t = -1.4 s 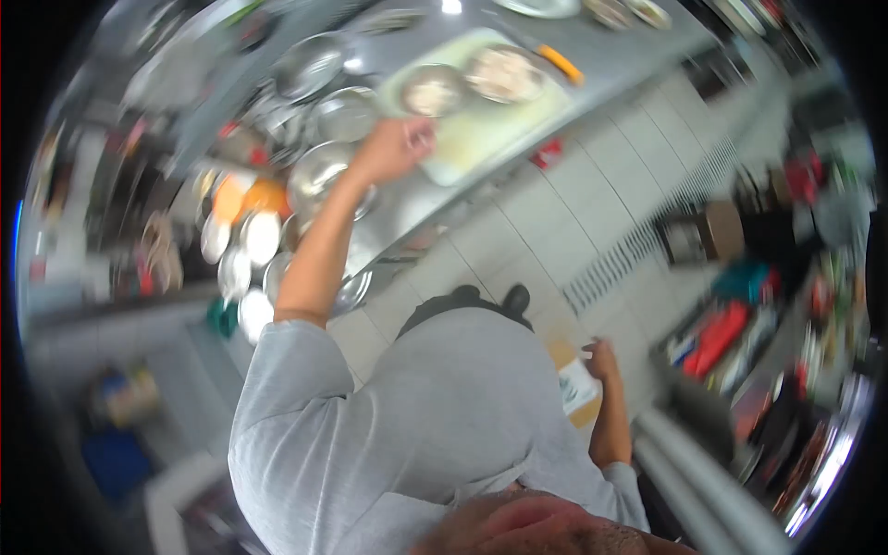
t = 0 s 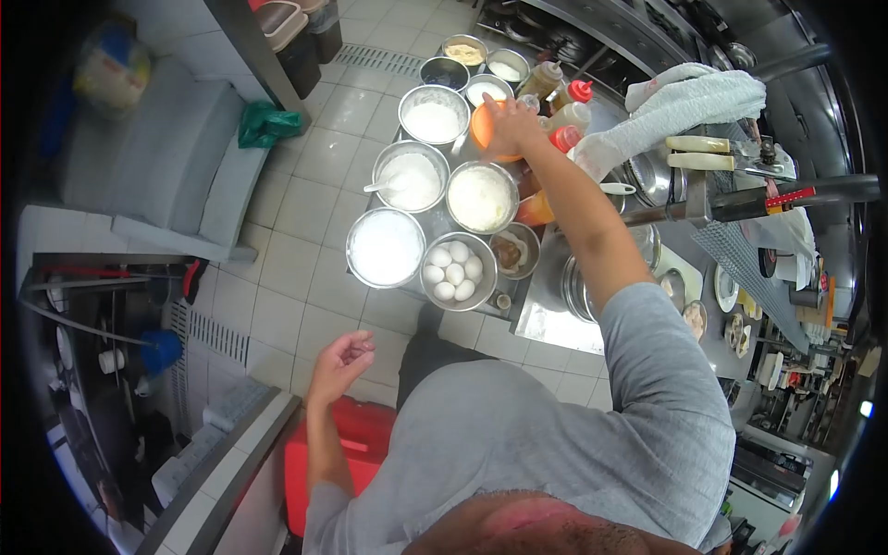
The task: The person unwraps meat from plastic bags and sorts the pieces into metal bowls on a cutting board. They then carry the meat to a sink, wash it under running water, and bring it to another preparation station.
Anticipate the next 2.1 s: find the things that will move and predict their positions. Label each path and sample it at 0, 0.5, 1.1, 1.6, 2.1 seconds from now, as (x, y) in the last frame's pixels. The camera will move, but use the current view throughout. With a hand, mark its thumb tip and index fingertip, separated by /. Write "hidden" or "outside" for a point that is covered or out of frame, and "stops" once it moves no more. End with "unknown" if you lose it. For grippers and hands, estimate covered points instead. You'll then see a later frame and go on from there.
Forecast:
plastic jar with orange lid: (493, 130) (509, 113) (605, 339) (712, 505) (716, 446)
left hand: (370, 356)/(369, 337) (415, 286)/(420, 258) (492, 292)/(520, 274) unknown
right hand: (489, 159)/(488, 94) (506, 125)/(516, 65) (596, 403)/(657, 314) (662, 506)/(697, 489) (701, 465)/(734, 436)

